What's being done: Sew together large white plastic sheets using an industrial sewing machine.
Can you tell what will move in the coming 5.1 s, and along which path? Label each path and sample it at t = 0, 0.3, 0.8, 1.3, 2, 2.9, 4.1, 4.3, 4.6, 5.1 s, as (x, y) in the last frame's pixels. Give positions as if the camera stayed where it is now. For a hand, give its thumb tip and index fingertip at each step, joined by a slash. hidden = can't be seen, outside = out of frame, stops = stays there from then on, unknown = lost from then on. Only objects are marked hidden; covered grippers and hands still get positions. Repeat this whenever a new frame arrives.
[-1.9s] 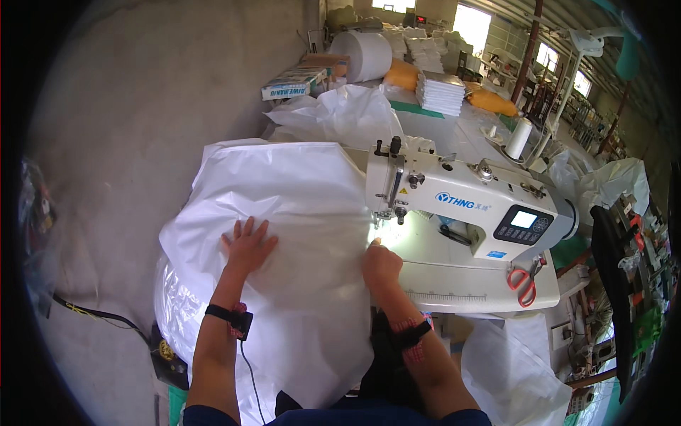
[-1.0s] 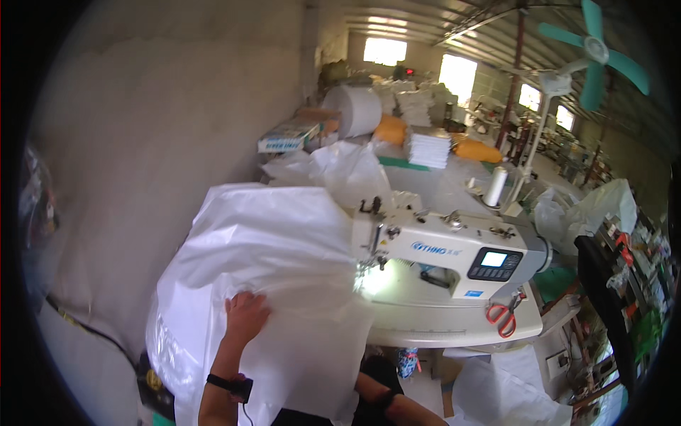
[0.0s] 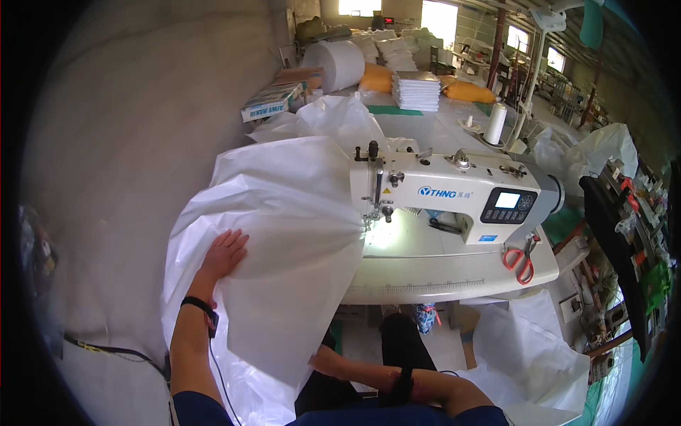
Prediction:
large white plastic sheets: (271, 261) (271, 276) (272, 268) (268, 279) (265, 294) (272, 293) (259, 300) (256, 305) (249, 316) (249, 318)
left hand: (246, 253)/(246, 238) (269, 289)/(263, 271) unknown
right hand: (297, 362)/(293, 352) (343, 381)/(333, 375) (342, 385)/(342, 377) (358, 406)/(363, 396) (341, 358)/(339, 351) (334, 373)/(328, 373) (332, 408)/(334, 405) (346, 396)/(343, 389) (337, 394)/(332, 389) (346, 415)/(344, 412)

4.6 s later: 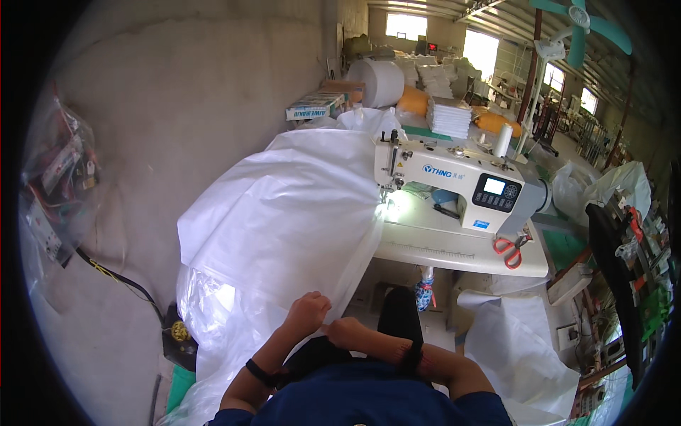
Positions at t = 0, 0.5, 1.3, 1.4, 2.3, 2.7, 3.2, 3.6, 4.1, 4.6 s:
large white plastic sheets: (277, 243) (278, 242) (286, 232) (287, 230) (295, 217) (296, 216) (295, 217) (295, 218) (291, 214) (288, 213)
left hand: (328, 305)/(326, 305) (339, 317)/(347, 318) (345, 330)/(342, 330) (345, 325)/(343, 324) (368, 281)/(367, 288) (309, 244)/(300, 223) (308, 209)/(300, 196) (311, 202)/(302, 190) (299, 203)/(298, 194) (205, 225)/(211, 218)
right hand: (330, 336)/(327, 331) (334, 350)/(333, 348) (377, 232)/(382, 226) (374, 237)/(381, 227) (372, 255)/(385, 238) (373, 253)/(383, 236) (377, 231)/(385, 220) (382, 217)/(385, 217) (383, 219)/(385, 217) (382, 257)/(377, 259)

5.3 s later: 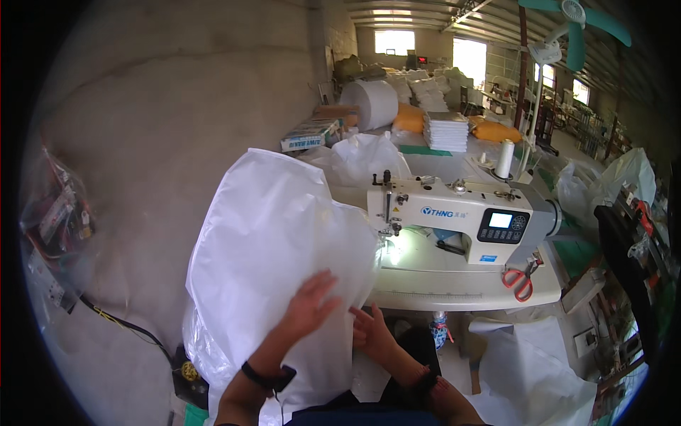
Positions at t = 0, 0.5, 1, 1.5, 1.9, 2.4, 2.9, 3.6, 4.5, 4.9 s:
large white plastic sheets: (282, 277) (286, 280) (291, 257) (290, 244) (283, 265) (275, 286) (283, 282) (288, 287) stops
left hand: (335, 303)/(331, 284) (255, 278)/(245, 263) (256, 259)/(246, 249) (252, 252)/(250, 244) (261, 262)/(257, 255) (268, 272)/(260, 254) (336, 336)/(335, 321) (341, 343)/(341, 342) (277, 298)/(276, 275) (246, 268)/(259, 251)
right hand: (366, 309)/(348, 311) (351, 343)/(351, 344) (333, 318)/(334, 311) (324, 306)/(327, 298) (305, 347)/(302, 338) (353, 408)/(343, 402) (335, 358)/(338, 348) (358, 338)/(355, 336) (355, 351)/(347, 350) (355, 353)/(348, 354)

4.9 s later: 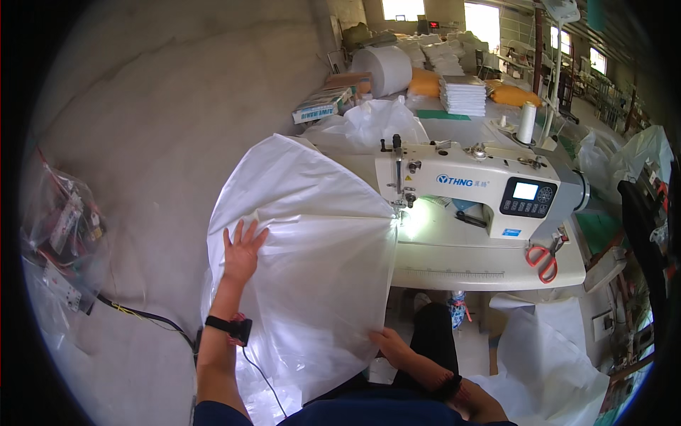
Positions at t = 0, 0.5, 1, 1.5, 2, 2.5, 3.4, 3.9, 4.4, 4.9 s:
large white plastic sheets: (300, 266) (299, 260) (294, 258) (287, 257) (287, 254) (289, 256) (290, 264) (287, 268) (294, 262) (297, 253)
left hand: (252, 249)/(264, 231) (309, 323)/(321, 322) (359, 340)/(359, 336) (371, 341)/(361, 342) (379, 348)/(369, 348) (380, 347)/(370, 347) (380, 337)/(373, 340) (390, 332)/(384, 333) (355, 297)/(352, 295) (317, 253)/(308, 235)
right hand: (368, 334)/(362, 335) (361, 331)/(354, 333) (361, 345)/(355, 347) (379, 319)/(385, 325) (398, 229)/(402, 228) (395, 236)/(400, 230) (377, 314)/(383, 304) (394, 284)/(403, 263) (395, 273)/(402, 259) (396, 245)/(402, 237)

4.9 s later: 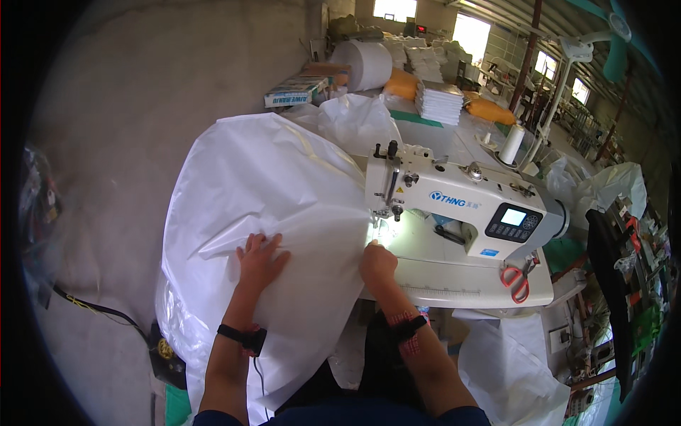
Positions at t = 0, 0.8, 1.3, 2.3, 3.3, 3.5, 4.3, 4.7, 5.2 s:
large white plastic sheets: (264, 256) (252, 240) (258, 226) (259, 272) (255, 279) (257, 282) (253, 278) (254, 271) (258, 270)
left hand: (287, 257)/(278, 237) (301, 262)/(291, 242) (280, 251)/(282, 237) (288, 328)/(279, 310) (270, 340)/(282, 335) (297, 362)/(301, 358) (317, 366)/(310, 364) (311, 369)/(307, 368) (332, 389)/(331, 384)
right hand: (371, 255)/(377, 246) (347, 337)/(346, 336) (279, 321)/(274, 310) (311, 402)/(309, 403) (301, 362)/(296, 367) (306, 369)/(302, 375) (304, 379)/(307, 379) (310, 401)/(312, 401) (365, 250)/(368, 249)

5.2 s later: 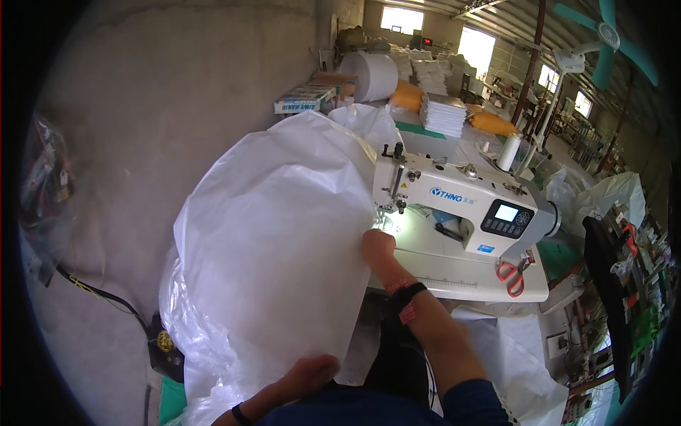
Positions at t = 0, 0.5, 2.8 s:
large white plastic sheets: (271, 256) (276, 241) (274, 232)
left hand: (337, 370)/(336, 366) (352, 338)/(346, 340) (285, 242)/(275, 221)
right hand: (371, 244)/(373, 244) (373, 280)/(382, 263) (357, 317)/(354, 316)

